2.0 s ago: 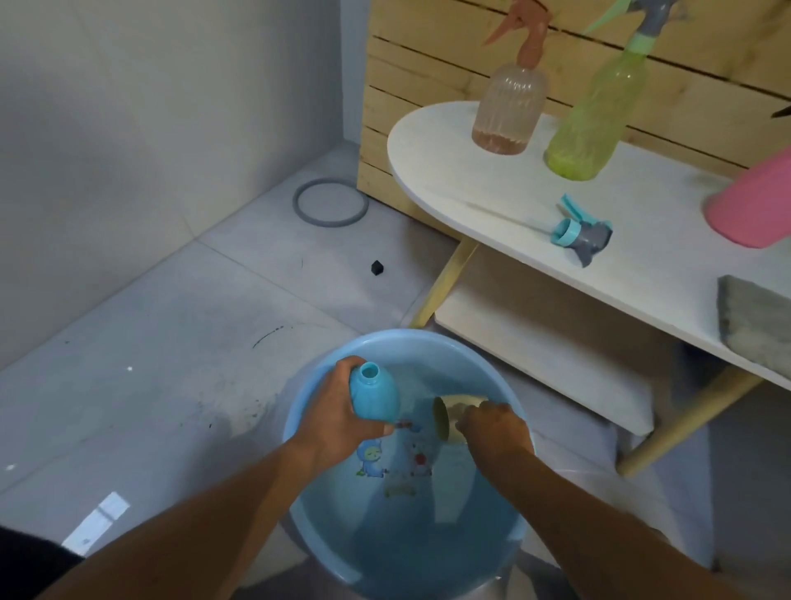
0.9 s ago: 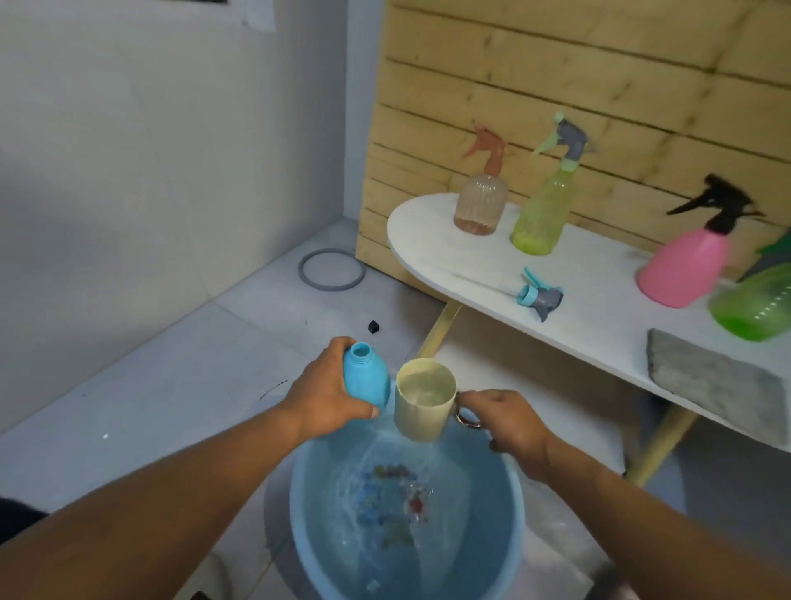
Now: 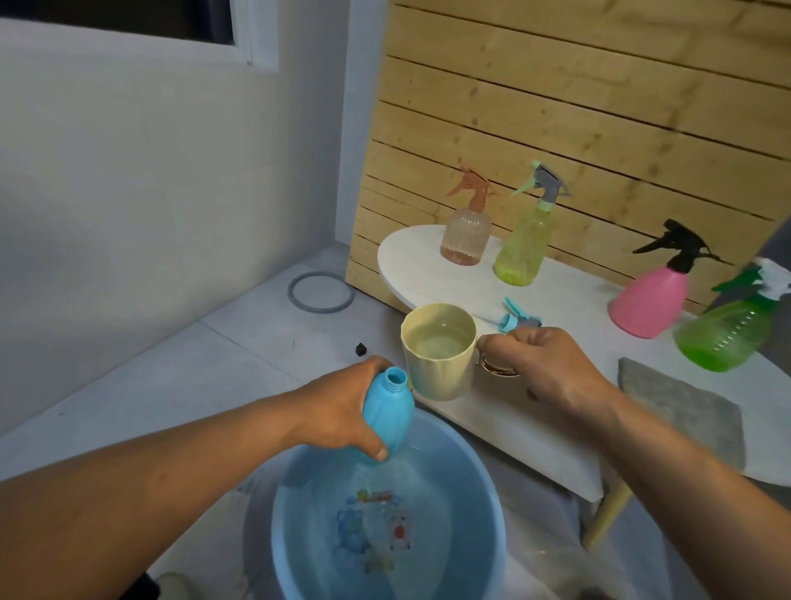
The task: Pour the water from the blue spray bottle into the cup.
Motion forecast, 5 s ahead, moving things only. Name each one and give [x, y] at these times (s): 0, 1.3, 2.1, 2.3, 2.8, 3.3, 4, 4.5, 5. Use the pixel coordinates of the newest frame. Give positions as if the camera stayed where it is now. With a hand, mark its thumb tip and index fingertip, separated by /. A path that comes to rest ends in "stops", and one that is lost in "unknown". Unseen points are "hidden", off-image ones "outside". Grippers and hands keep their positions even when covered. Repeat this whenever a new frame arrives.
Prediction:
cream cup with metal handle: [439, 349] [425, 352] stops
right hand: [478, 338]/[511, 357] [463, 339]/[490, 369] [462, 339]/[488, 373] [462, 341]/[489, 373] stops

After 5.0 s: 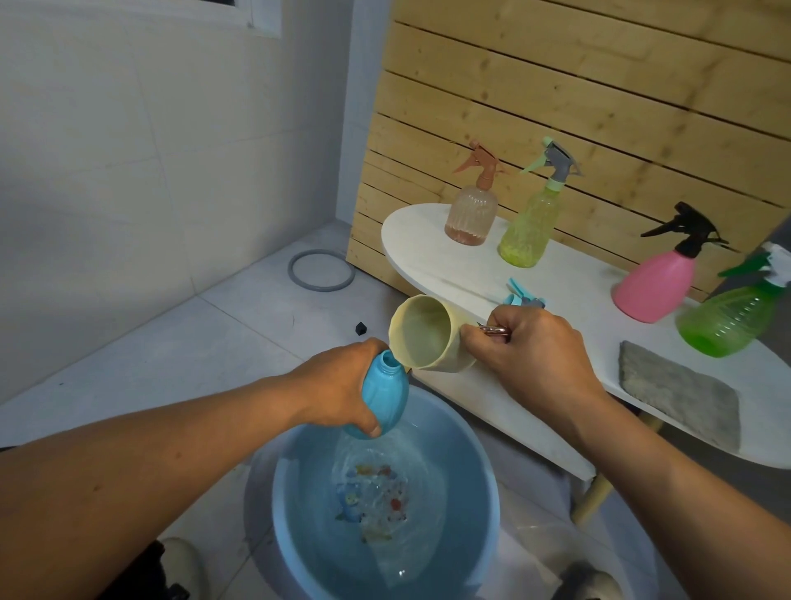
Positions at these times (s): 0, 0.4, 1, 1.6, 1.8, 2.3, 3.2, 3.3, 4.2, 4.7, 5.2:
left hand: [382, 432]/[393, 357] [384, 434]/[394, 358] [386, 433]/[395, 357] [391, 430]/[398, 354] [393, 433]/[401, 355] [393, 435]/[401, 356] stops
right hand: [469, 322]/[492, 351] [471, 324]/[494, 353] [472, 323]/[501, 353] [474, 323]/[504, 353] [475, 322]/[507, 353] [476, 324]/[510, 354] [475, 324]/[509, 353] [476, 325]/[512, 354] [475, 328]/[514, 354] [472, 328]/[512, 353] [468, 330]/[502, 353]

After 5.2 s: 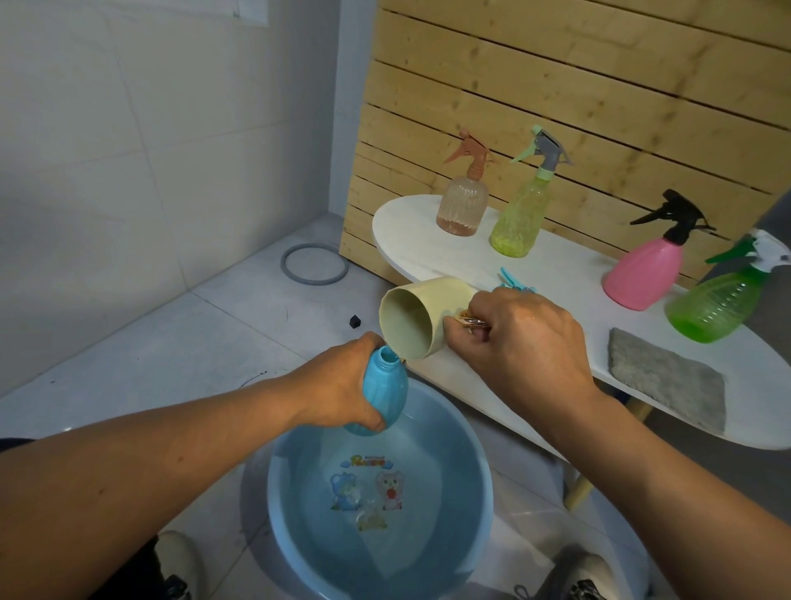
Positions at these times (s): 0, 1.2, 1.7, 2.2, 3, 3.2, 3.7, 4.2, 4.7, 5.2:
blue spray bottle body: [384, 386] [384, 388] [385, 387] [371, 367] [354, 420] [354, 420] [355, 410] [367, 367] [374, 350] [386, 358]
cream cup with metal handle: [423, 318] [419, 311] [415, 308] [410, 331] [403, 435] [401, 444] [390, 418] [413, 319] [415, 284] [416, 285]
left hand: [387, 428]/[393, 352] [387, 428]/[393, 354] [389, 427]/[399, 350] [380, 406]/[375, 339] [362, 452]/[355, 392] [363, 451]/[355, 391] [366, 442]/[357, 380] [377, 407]/[374, 336] [386, 391]/[383, 316] [399, 398]/[390, 321]
right hand: [456, 318]/[489, 339] [445, 317]/[472, 334] [441, 320]/[469, 337] [445, 312]/[451, 344] [419, 453]/[416, 446] [421, 464]/[416, 456] [417, 426]/[422, 436] [447, 319]/[467, 334] [456, 281]/[486, 306] [459, 278]/[488, 309]

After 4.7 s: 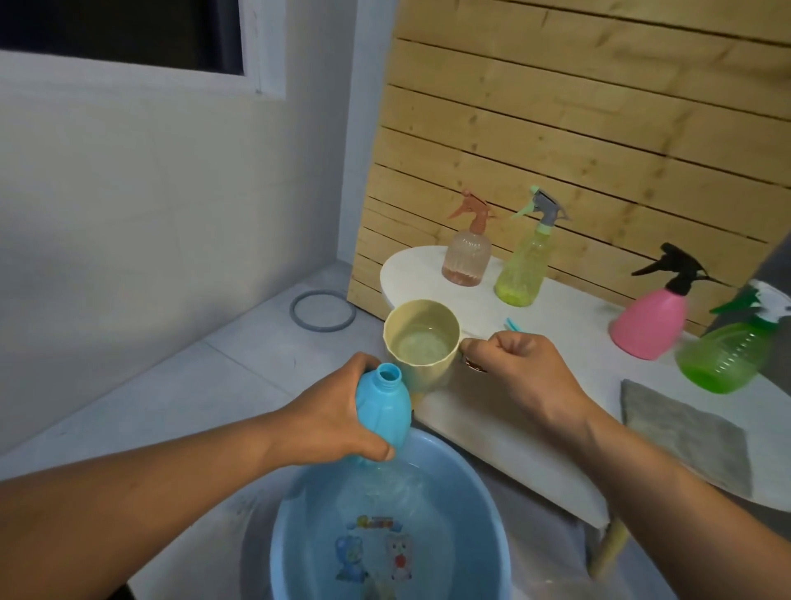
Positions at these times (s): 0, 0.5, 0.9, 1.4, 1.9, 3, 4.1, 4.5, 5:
blue spray bottle body: [383, 408] [395, 417] [391, 419] [390, 419] [392, 420] stops
left hand: [396, 452]/[392, 374] [409, 460]/[399, 378] [407, 462]/[395, 381] [406, 460]/[395, 380] [409, 462]/[397, 381] stops
right hand: [463, 340]/[494, 365] [466, 337]/[496, 367] [466, 338]/[499, 371] [467, 339]/[500, 371] [467, 342]/[499, 374] [469, 344]/[506, 375] stops

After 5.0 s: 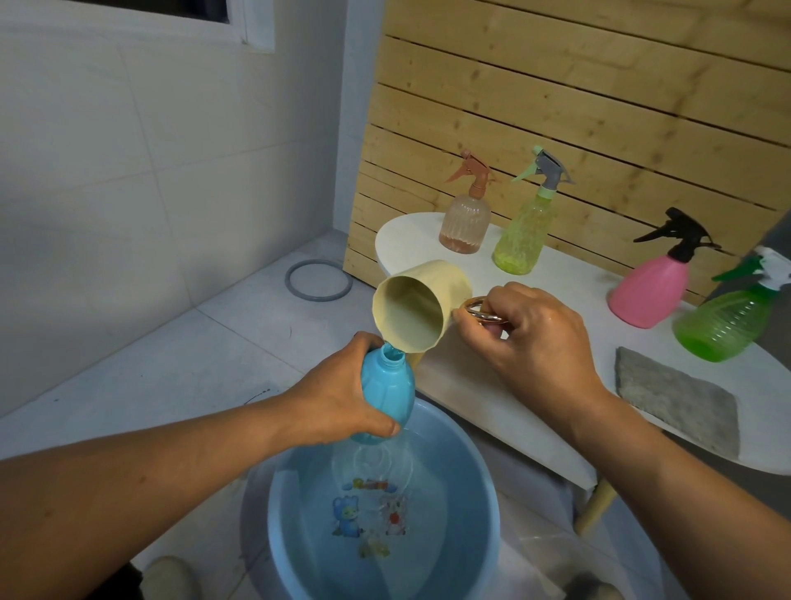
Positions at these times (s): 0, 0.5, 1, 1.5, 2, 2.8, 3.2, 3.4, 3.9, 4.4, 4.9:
blue spray bottle body: [388, 388] [388, 389] [389, 389] [389, 389] [387, 387] [373, 391] [367, 429] [360, 439] [359, 436] [354, 390] [364, 362]
cream cup with metal handle: [420, 306] [421, 305] [418, 302] [418, 299] [417, 298] [406, 390] [416, 464] [413, 462] [393, 459] [404, 392] [439, 297]
left hand: [403, 429]/[393, 349] [403, 429]/[394, 349] [402, 428]/[392, 348] [403, 428]/[395, 347] [404, 426]/[394, 344] [382, 432]/[379, 363] [377, 464]/[372, 399] [367, 475]/[363, 410] [369, 471]/[362, 405] [367, 431]/[361, 361] [377, 405]/[370, 326]
right hand: [462, 312]/[504, 340] [463, 312]/[500, 338] [458, 313]/[497, 336] [459, 312]/[489, 335] [459, 312]/[489, 337] [427, 387]/[435, 414] [428, 466]/[418, 462] [434, 478]/[421, 467] [409, 455]/[415, 480] [429, 395]/[444, 409] [481, 292]/[512, 317]

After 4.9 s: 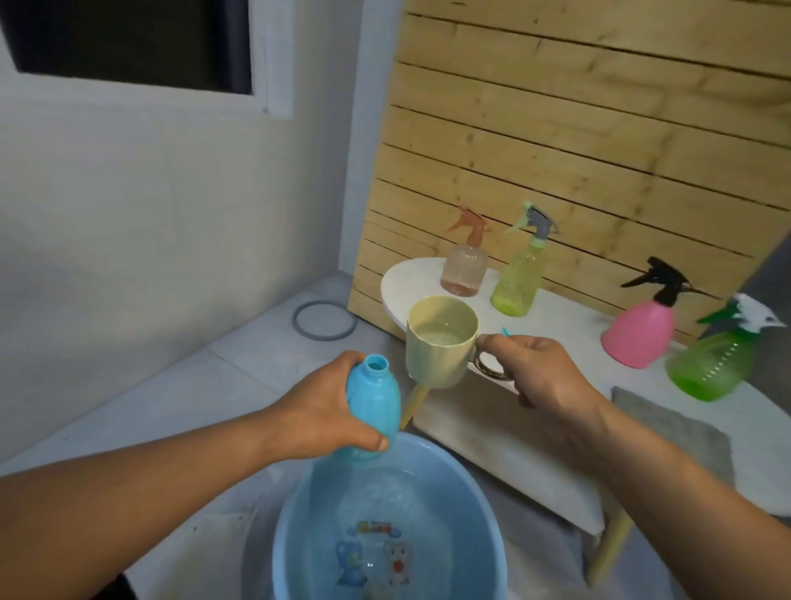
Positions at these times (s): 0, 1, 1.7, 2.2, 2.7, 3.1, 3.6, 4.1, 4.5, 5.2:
blue spray bottle body: [373, 401] [393, 418] [393, 423] [394, 423] [393, 426] stops
cream cup with metal handle: [441, 340] [434, 348] [428, 354] [426, 354] [426, 356] stops
left hand: [386, 442]/[378, 367] [408, 459]/[396, 382] [408, 463]/[396, 385] [409, 464]/[397, 385] [409, 466]/[397, 388] stops
right hand: [480, 336]/[509, 359] [471, 340]/[503, 370] [469, 349]/[499, 381] [467, 348]/[500, 380] [466, 350]/[501, 383] [467, 352]/[503, 383] [465, 353]/[505, 385] [464, 354]/[500, 386] stops

